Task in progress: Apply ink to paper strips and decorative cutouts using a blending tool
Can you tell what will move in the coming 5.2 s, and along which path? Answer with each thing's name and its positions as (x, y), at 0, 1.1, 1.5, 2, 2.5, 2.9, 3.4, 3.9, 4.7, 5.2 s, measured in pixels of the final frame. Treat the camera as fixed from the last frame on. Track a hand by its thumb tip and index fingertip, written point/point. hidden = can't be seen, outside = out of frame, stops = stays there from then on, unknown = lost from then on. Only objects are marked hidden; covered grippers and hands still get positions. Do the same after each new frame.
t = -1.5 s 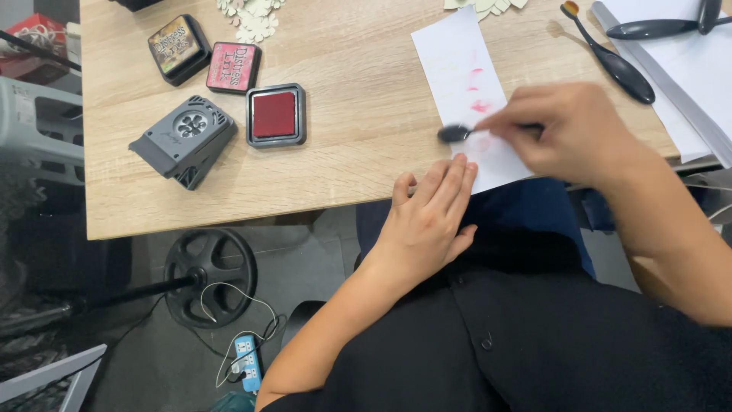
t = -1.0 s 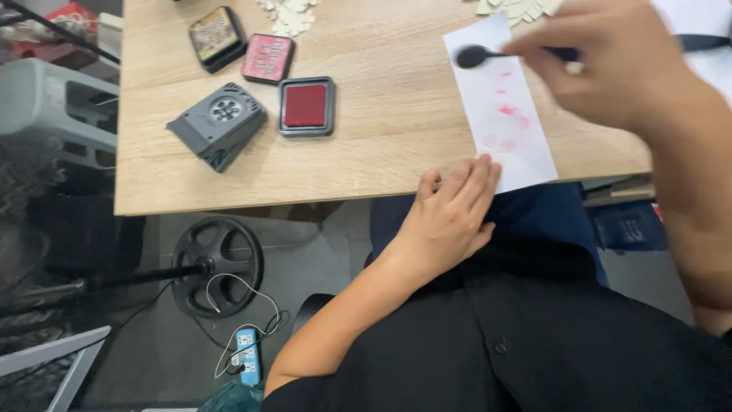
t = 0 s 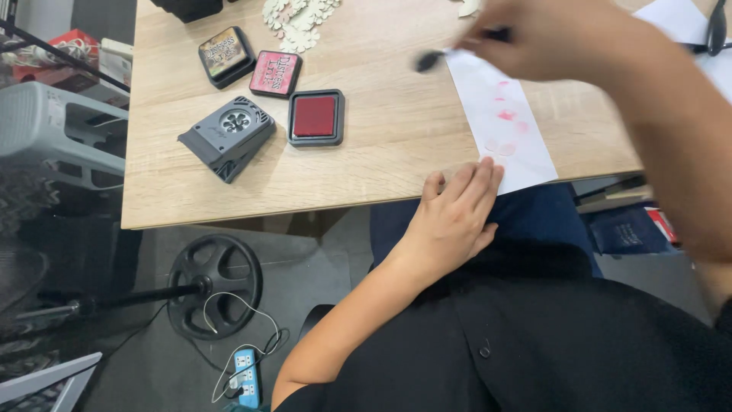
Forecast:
black oval blending brush: (463, 46) (542, 118) (520, 137) (519, 137) (528, 138) (564, 130) (552, 143) (547, 145) (545, 154) (373, 85)
right hand: (467, 49)/(465, 49) (544, 117)/(535, 117) (523, 139)/(510, 138) (521, 140)/(507, 136) (532, 139)/(517, 138) (564, 132)/(551, 128) (556, 146)/(541, 146) (552, 147)/(536, 148) (550, 161)/(534, 157) (384, 86)/(359, 78)

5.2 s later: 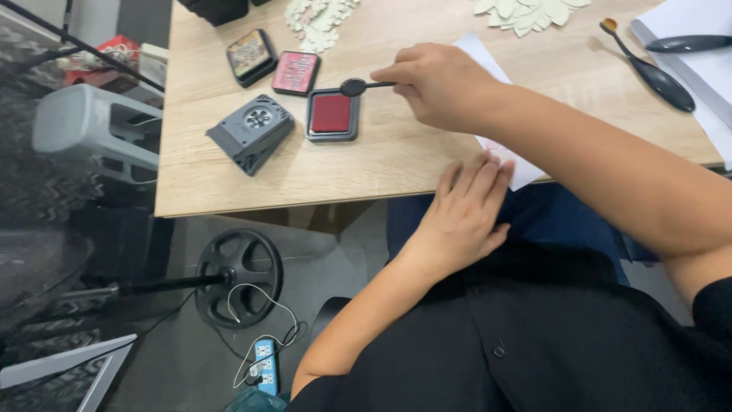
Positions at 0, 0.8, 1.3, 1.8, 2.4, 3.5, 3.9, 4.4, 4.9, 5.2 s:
black oval blending brush: (387, 84) (607, 87) (576, 125) (561, 113) (565, 122) (581, 126) (571, 124) (572, 128) (580, 133) (562, 150)
white paper strip with pink smudges: (501, 135) (497, 107) (505, 122) (514, 89) stops
small pale pink paper flower cutout: (498, 152) (497, 147) (502, 166) (485, 134) (495, 142) (508, 141) stops
left hand: (503, 226)/(509, 163) (498, 189)/(490, 148) (489, 182)/(494, 182) (487, 148)/(485, 166) (516, 177)/(497, 152) (515, 176)/(508, 155) (517, 183)/(508, 156) (513, 202)/(510, 157) (511, 210)/(508, 158) (508, 214)/(512, 156)
right hand: (397, 85)/(373, 77) (600, 106)/(598, 76) (558, 162)/(567, 116) (567, 116)/(554, 106) (574, 128)/(558, 115) (593, 136)/(576, 122) (582, 128)/(564, 117) (582, 128)/(566, 122) (591, 140)/(574, 129) (575, 155)/(551, 145)

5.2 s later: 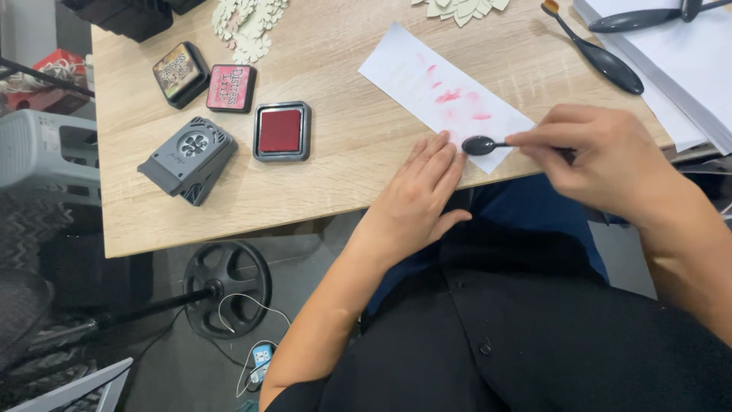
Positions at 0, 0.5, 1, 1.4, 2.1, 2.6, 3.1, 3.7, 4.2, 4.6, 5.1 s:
black oval blending brush: (516, 144) (515, 132) (525, 128) (517, 138) (532, 106) (520, 134) (515, 146) (323, 91) (438, 53) (509, 104) (477, 113)
white paper strip with pink smudges: (445, 97) (445, 97) (445, 97) (445, 97) (440, 107) (414, 120) (429, 93) stops
small pale pink paper flower cutout: (459, 141) (458, 142) (458, 141) (458, 141) (452, 143) (442, 148) (434, 135) (435, 142) (434, 136) stops
left hand: (469, 215)/(465, 156) (468, 218)/(464, 159) (468, 214)/(464, 158) (469, 214)/(464, 157) (463, 189)/(459, 160) (457, 188)/(450, 163) (461, 187)/(446, 149) (458, 187)/(450, 152) (455, 187)/(448, 149) (460, 193)/(448, 150) (458, 210)/(450, 150)
right hand: (530, 149)/(505, 140) (523, 135)/(505, 131) (532, 133)/(515, 125) (527, 139)/(510, 132) (525, 131)/(522, 94) (500, 133)/(494, 112) (494, 142)/(504, 117) (340, 91)/(314, 93) (439, 57)/(428, 47) (511, 107)/(495, 98) (479, 116)/(464, 110)

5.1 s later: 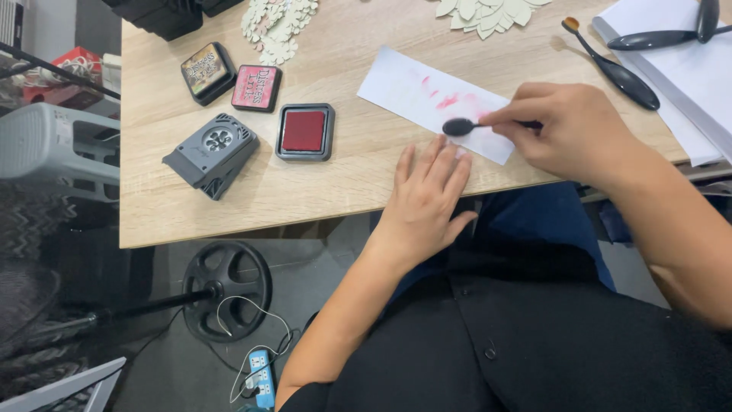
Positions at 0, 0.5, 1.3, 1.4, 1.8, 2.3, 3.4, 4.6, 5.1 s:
black oval blending brush: (494, 124) (513, 119) (559, 109) (564, 109) (559, 112) (525, 134) (536, 128) (541, 122) (540, 123)
small pale pink paper flower cutout: (454, 143) (453, 143) (474, 178) (474, 179) (474, 139) stops
left hand: (471, 217)/(467, 157) (472, 216)/(465, 161) (474, 197)/(482, 194) (473, 195)/(482, 187) (492, 169)/(482, 153) (506, 186)/(483, 152) (500, 199)/(482, 151) (493, 202)/(481, 151) (493, 213)/(482, 157)
right hand: (495, 126)/(481, 120) (518, 123)/(503, 118) (564, 116)/(550, 101) (570, 116)/(555, 100) (567, 116)/(548, 106) (534, 134)/(512, 132) (547, 130)/(525, 127) (547, 122)/(528, 124) (542, 120)/(528, 120)

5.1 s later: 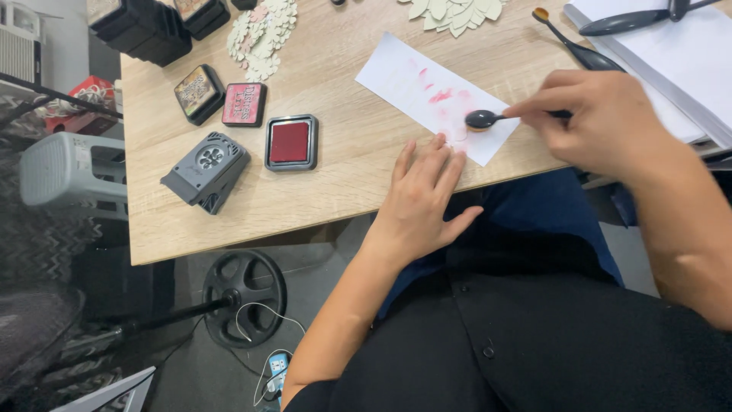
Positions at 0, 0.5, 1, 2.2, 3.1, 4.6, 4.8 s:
black oval blending brush: (517, 116) (512, 117) (527, 104) (511, 15) outside (325, 110) (326, 103)
small pale pink paper flower cutout: (454, 138) (453, 139) (452, 139) (447, 122) (384, 0) (233, 120) (250, 128)
left hand: (478, 209)/(461, 155) (478, 210)/(461, 157) (475, 210)/(461, 158) (449, 146)/(457, 141) (383, 0)/(381, 17) (238, 124)/(218, 116) (254, 136)/(236, 126)
right hand: (519, 113)/(505, 114) (519, 112)/(501, 118) (535, 103)/(516, 99) (494, 37)/(484, 30) outside (333, 107)/(324, 111) (331, 102)/(324, 104)

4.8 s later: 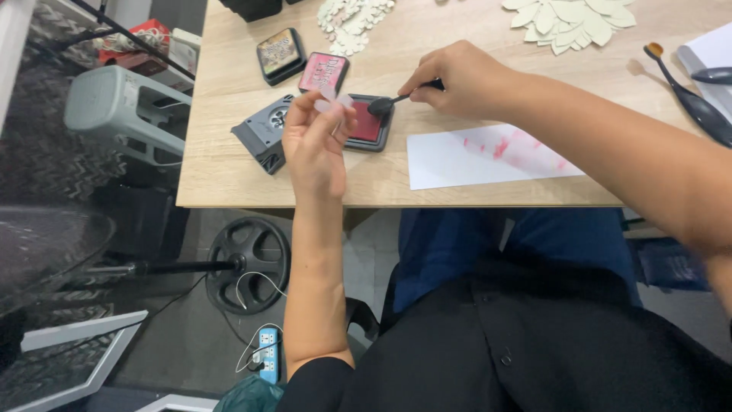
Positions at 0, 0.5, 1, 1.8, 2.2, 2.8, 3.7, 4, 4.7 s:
black oval blending brush: (406, 95) (529, 125) (542, 108) (566, 75) (570, 79) (570, 81) (564, 65) (406, 102) (512, 106)
small pale pink paper flower cutout: (333, 102) (413, 155) (439, 136) (500, 83) (501, 84) (502, 83) (500, 95) (429, 141) (430, 133)
left hand: (336, 110)/(320, 96) (417, 162)/(403, 145) (446, 139)/(428, 120) (504, 95)/(486, 78) (506, 95)/(489, 77) (508, 94)/(490, 75) (504, 105)/(487, 87) (439, 149)/(424, 134) (436, 141)/(424, 118)
right hand: (412, 95)/(403, 96) (539, 128)/(521, 128) (545, 112)/(527, 111) (570, 76)/(549, 68) (570, 87)/(554, 74) (571, 88)/(552, 75) (569, 71)/(552, 57) (420, 101)/(399, 102) (516, 112)/(504, 98)

